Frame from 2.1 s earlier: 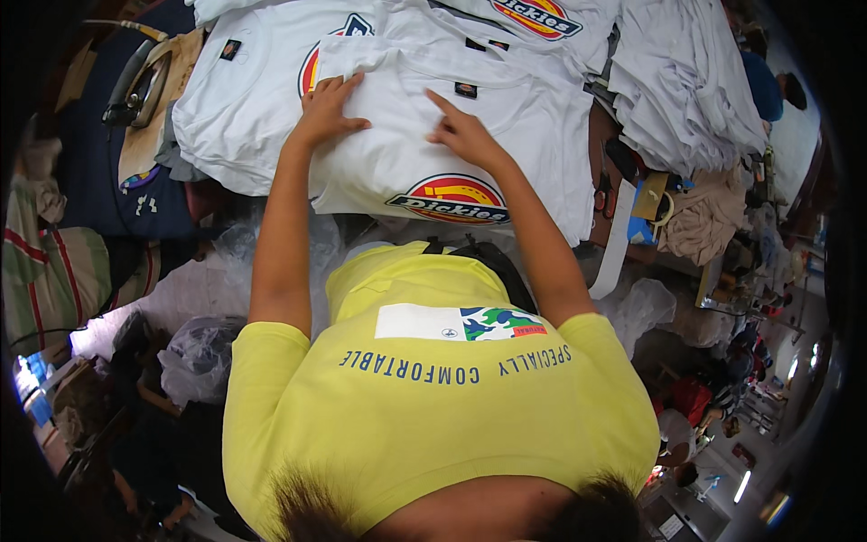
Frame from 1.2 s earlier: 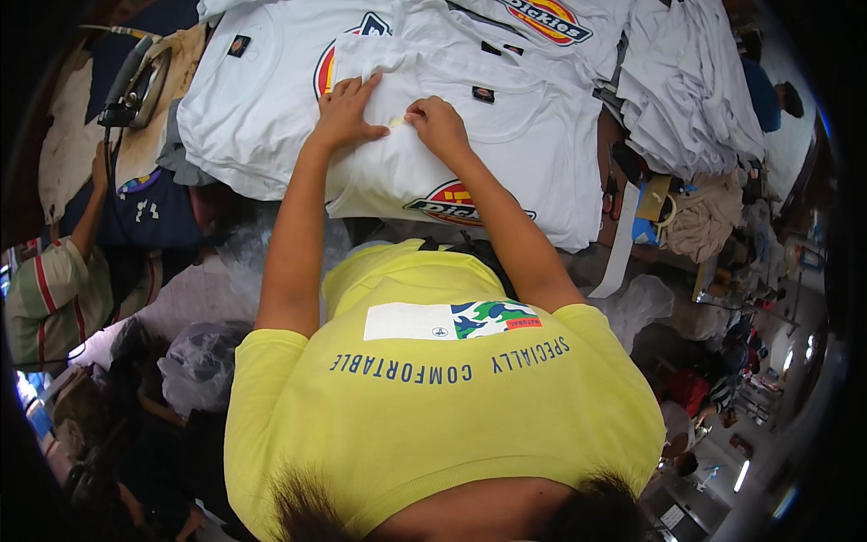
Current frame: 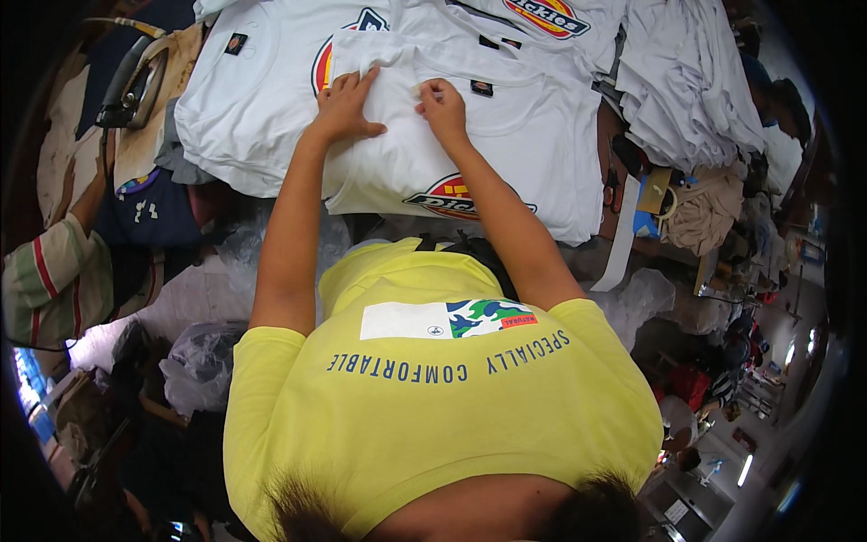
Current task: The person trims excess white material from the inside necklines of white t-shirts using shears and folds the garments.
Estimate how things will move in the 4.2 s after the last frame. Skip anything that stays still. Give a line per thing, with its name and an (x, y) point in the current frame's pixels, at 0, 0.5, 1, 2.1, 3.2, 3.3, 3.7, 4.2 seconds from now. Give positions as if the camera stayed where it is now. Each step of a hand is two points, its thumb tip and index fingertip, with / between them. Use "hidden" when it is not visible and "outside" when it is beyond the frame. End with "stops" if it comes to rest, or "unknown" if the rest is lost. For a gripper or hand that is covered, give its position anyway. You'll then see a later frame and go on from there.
white Dickies t-shirt: (471, 146) (455, 147) (465, 155) (473, 154) (501, 151) (499, 149) (482, 150) (464, 148)
left hand: (377, 131)/(374, 69) (367, 107)/(370, 58) (435, 182)/(457, 143) (398, 139)/(391, 108) (403, 99)/(400, 104) (375, 76)/(383, 79) (352, 67)/(344, 75) (343, 213)/(327, 204)
right hand: (419, 90)/(419, 92) (467, 79)/(453, 77) (469, 115)/(451, 111) (414, 109)/(416, 109) (658, 250)/(657, 248) (651, 236)/(651, 235) (624, 224)/(634, 221) (562, 236)/(576, 227)

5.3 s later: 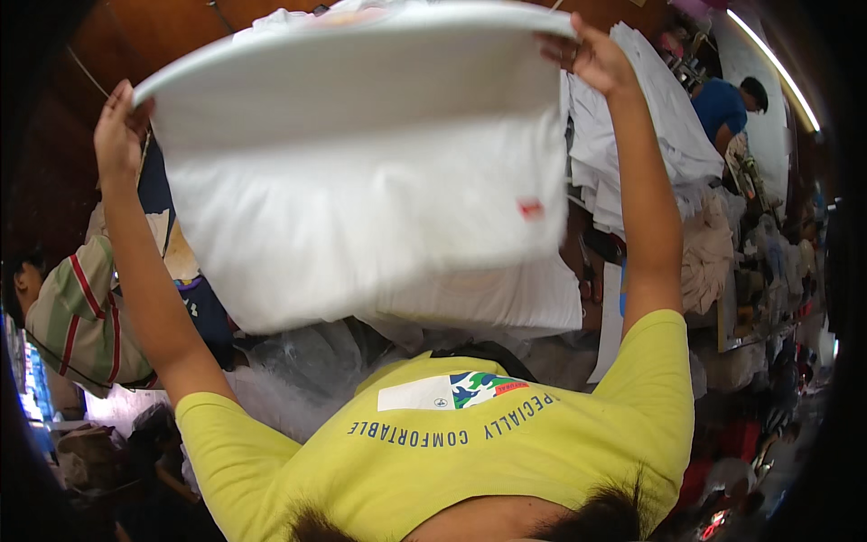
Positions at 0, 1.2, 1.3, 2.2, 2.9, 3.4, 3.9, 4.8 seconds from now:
white t-shirt with plain side showing: (474, 295) (462, 256) (457, 265) (508, 382) (472, 262) (469, 249) (460, 247) (467, 229)
left hand: (126, 91)/(129, 85) (357, 305)/(347, 302) (355, 314)/(338, 304) (278, 325)/(278, 314) (343, 180)/(323, 159) (325, 268)/(322, 271) (318, 279)/(307, 271) (417, 277)/(422, 261)
right hand: (573, 16)/(551, 18) (550, 272)/(563, 264) (552, 281)/(565, 271) (676, 293)/(679, 289) (581, 213)/(594, 197) (571, 324)/(579, 304) (573, 318)/(569, 303) (523, 289)/(528, 268)

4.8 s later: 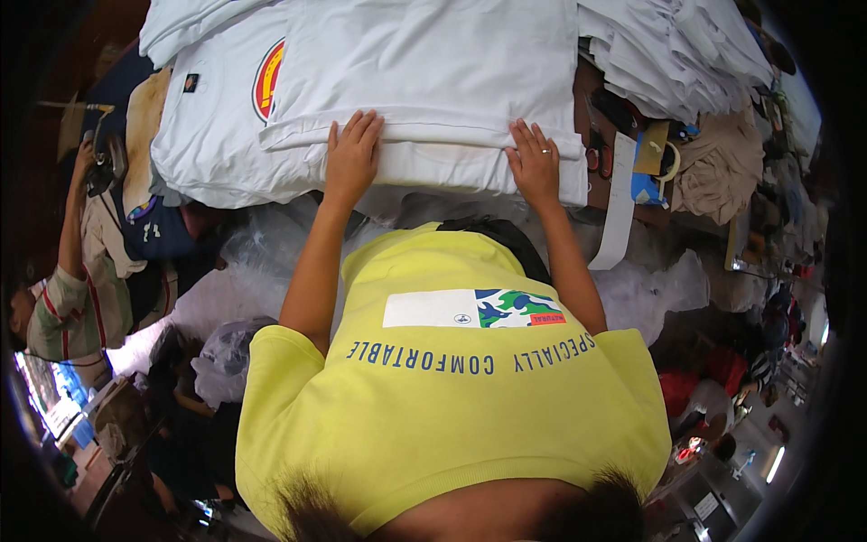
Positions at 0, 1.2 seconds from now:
white t-shirt with plain side showing: (427, 75) (442, 63)
left hand: (375, 139)/(380, 120) (388, 172)/(389, 164)
right hand: (512, 150)/(518, 125) (561, 33)/(568, 39)

